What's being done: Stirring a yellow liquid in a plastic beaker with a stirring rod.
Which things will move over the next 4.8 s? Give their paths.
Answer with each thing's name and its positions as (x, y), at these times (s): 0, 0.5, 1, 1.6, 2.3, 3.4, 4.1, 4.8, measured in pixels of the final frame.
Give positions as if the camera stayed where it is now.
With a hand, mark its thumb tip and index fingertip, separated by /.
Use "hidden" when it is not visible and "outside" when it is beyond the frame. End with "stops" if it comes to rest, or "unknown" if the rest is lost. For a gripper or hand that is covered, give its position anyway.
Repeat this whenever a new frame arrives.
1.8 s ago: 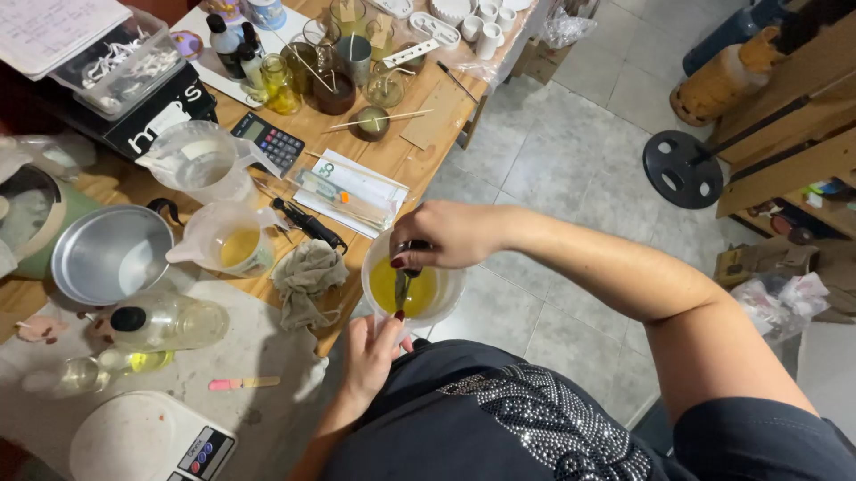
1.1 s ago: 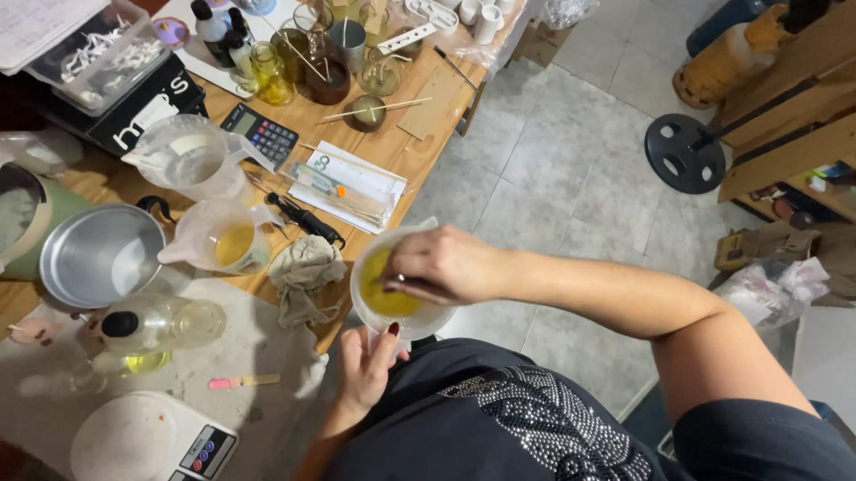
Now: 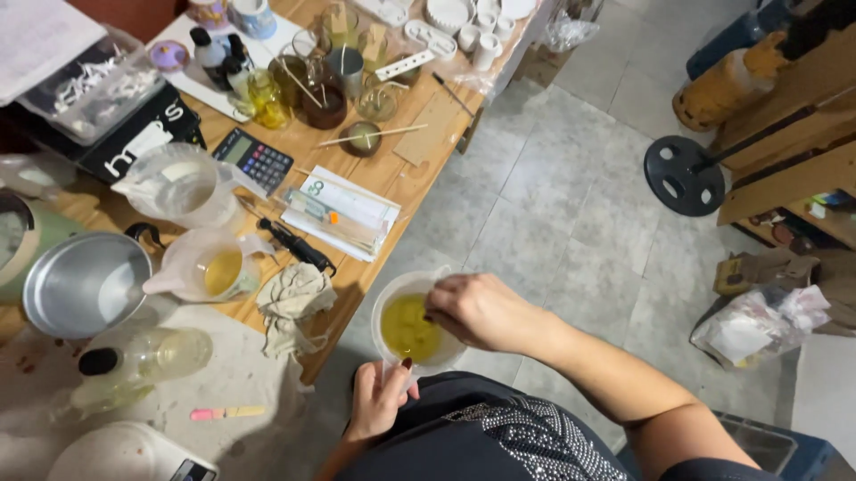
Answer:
translucent plastic beaker of yellow liquid: (419, 321) (422, 334) (365, 371) (270, 428) (224, 435) (251, 421) (245, 434) (252, 429)
flat stirring rod: (429, 317) (415, 314) (324, 406) outside (148, 463) (181, 480) (174, 461) (190, 440)
left hand: (406, 367)/(410, 396) (414, 374)/(421, 400) (361, 425)/(376, 439) outside outside (223, 477)/outside outside outside
right hand: (432, 321)/(436, 310) (421, 312)/(421, 301) (330, 410)/(329, 399) outside/(211, 479) (165, 463)/(159, 453) outside/(187, 473) (182, 467)/(184, 454) (195, 446)/(197, 430)

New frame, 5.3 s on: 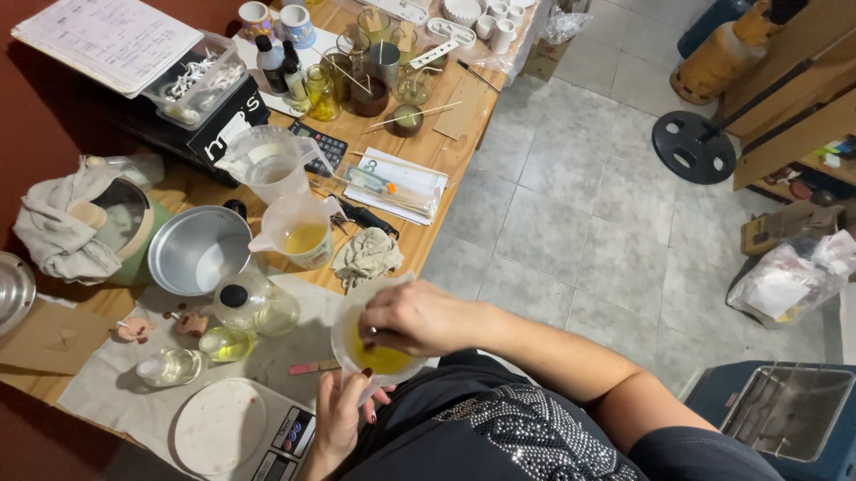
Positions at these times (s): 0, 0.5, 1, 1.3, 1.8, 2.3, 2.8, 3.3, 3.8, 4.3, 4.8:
flat stirring rod: (369, 341) (388, 341) (379, 318) (385, 328) (368, 318) (373, 349) (396, 338) (377, 314) (370, 343) (394, 345) (382, 316)
right hand: (374, 347)/(372, 336) (389, 345)/(384, 336) (383, 325)/(380, 314) (390, 334)/(391, 322) (370, 322)/(366, 311) (376, 346)/(372, 338) (389, 336)/(384, 327) (378, 316)/(377, 304) (380, 335)/(375, 326) (388, 342)/(384, 332) (385, 315)/(383, 305)

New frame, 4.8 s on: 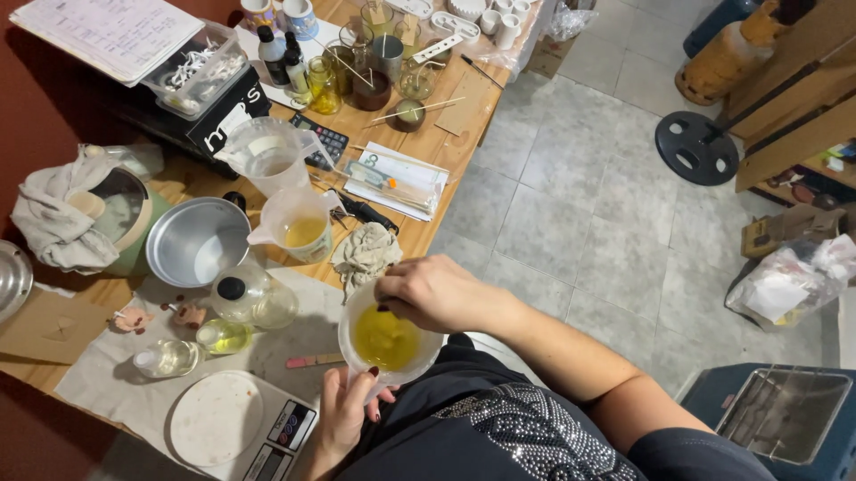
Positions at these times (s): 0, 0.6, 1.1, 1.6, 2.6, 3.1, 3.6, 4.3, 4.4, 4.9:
flat stirring rod: (384, 309) (384, 343) (402, 324) (378, 305) (395, 339) (395, 305) (390, 323) (380, 303) (376, 321) (382, 303)
right hand: (387, 308)/(386, 298) (384, 338)/(380, 330) (396, 321)/(394, 312) (381, 307)/(379, 299) (394, 336)/(388, 326) (392, 305)/(391, 293) (398, 312)/(391, 304) (388, 295)/(383, 286) (388, 309)/(383, 302) (387, 294)/(385, 286)

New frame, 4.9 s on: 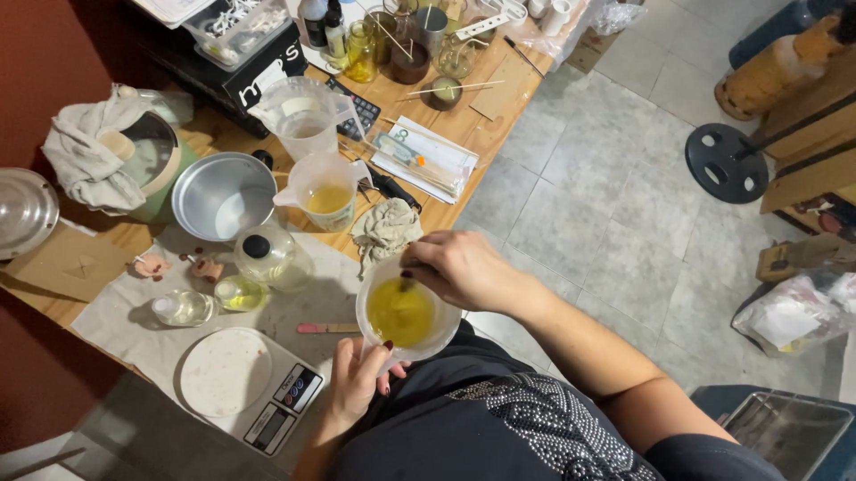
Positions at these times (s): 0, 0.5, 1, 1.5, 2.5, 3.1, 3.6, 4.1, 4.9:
translucent plastic beaker of yellow liquid: (408, 306) (407, 306) (404, 307) (407, 309) (418, 307) (444, 300) (449, 297) (447, 296) (439, 298)
flat stirring rod: (405, 282) (388, 302) (409, 319) (422, 296) (411, 298) (471, 302) (477, 284) (460, 273) (460, 277)
left hand: (385, 347)/(401, 358) (385, 345)/(401, 360) (381, 347)/(399, 360) (385, 349)/(401, 362) (401, 346)/(415, 366) (435, 339)/(450, 351) (439, 337)/(453, 347) (439, 336)/(452, 350) (431, 340)/(447, 347)
right hand: (412, 274)/(410, 265) (401, 296)/(397, 288) (412, 312)/(408, 303) (420, 289)/(419, 283) (423, 301)/(413, 292) (473, 302)/(463, 294) (476, 282)/(472, 276) (465, 276)/(459, 265) (460, 274)/(455, 268)

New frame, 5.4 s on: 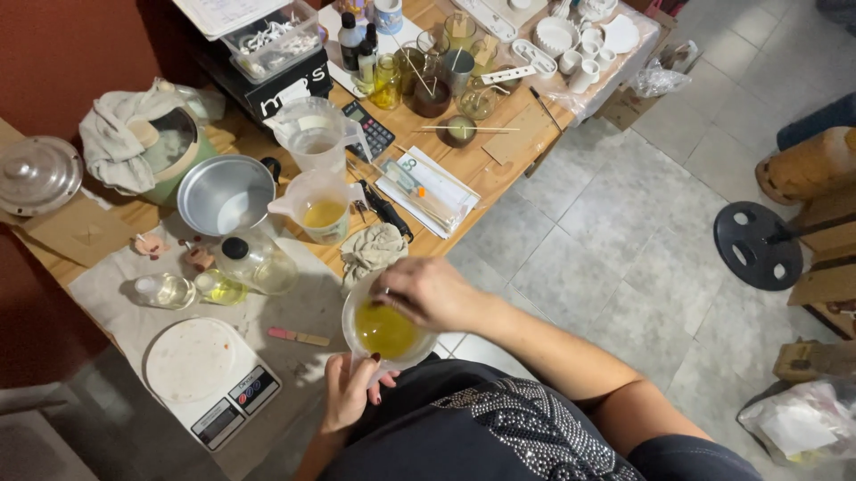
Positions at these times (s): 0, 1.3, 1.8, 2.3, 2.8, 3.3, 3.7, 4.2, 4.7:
flat stirring rod: (379, 301) (400, 316) (384, 292) (373, 325) (402, 325) (392, 299) (395, 294) (380, 318) (406, 308)
right hand: (383, 303)/(379, 293) (397, 310)/(396, 303) (387, 292)/(383, 283) (379, 323)/(376, 315) (400, 320)/(395, 312) (393, 300)/(392, 290) (396, 292)/(395, 281) (383, 313)/(382, 304) (404, 299)/(402, 291)

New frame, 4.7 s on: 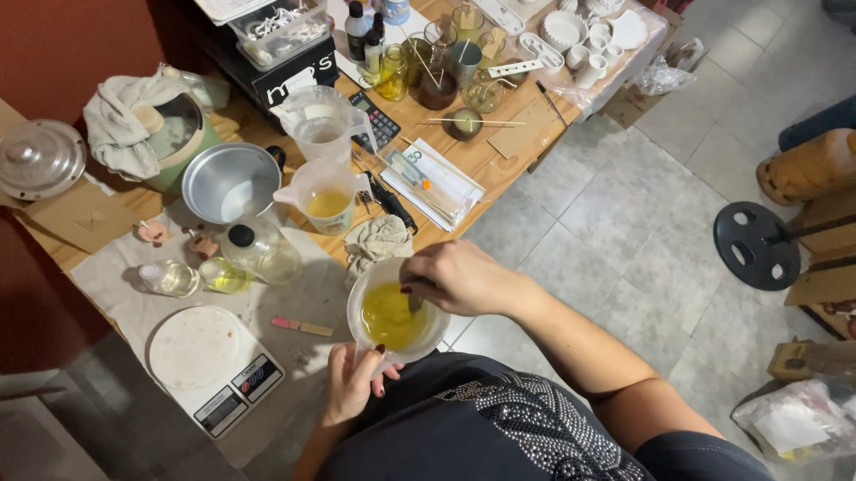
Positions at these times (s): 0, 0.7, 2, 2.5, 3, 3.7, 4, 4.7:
translucent plastic beaker of yellow liquid: (397, 310) (396, 310) (356, 308) (352, 299) (348, 291) (363, 303) stops
flat stirring rod: (413, 302) (412, 304) hidden hidden hidden (359, 321) (363, 308) (372, 281)
left hand: (377, 348)/(393, 364) (376, 349)/(392, 362) (342, 341)/(359, 348) unknown
right hand: (411, 293)/(409, 285) (411, 294)/(408, 289) (376, 300)/(375, 292) (361, 295)/(361, 283) (382, 311)/(386, 298) (365, 319)/(366, 306) (360, 301)/(361, 289) (369, 292)/(374, 281)

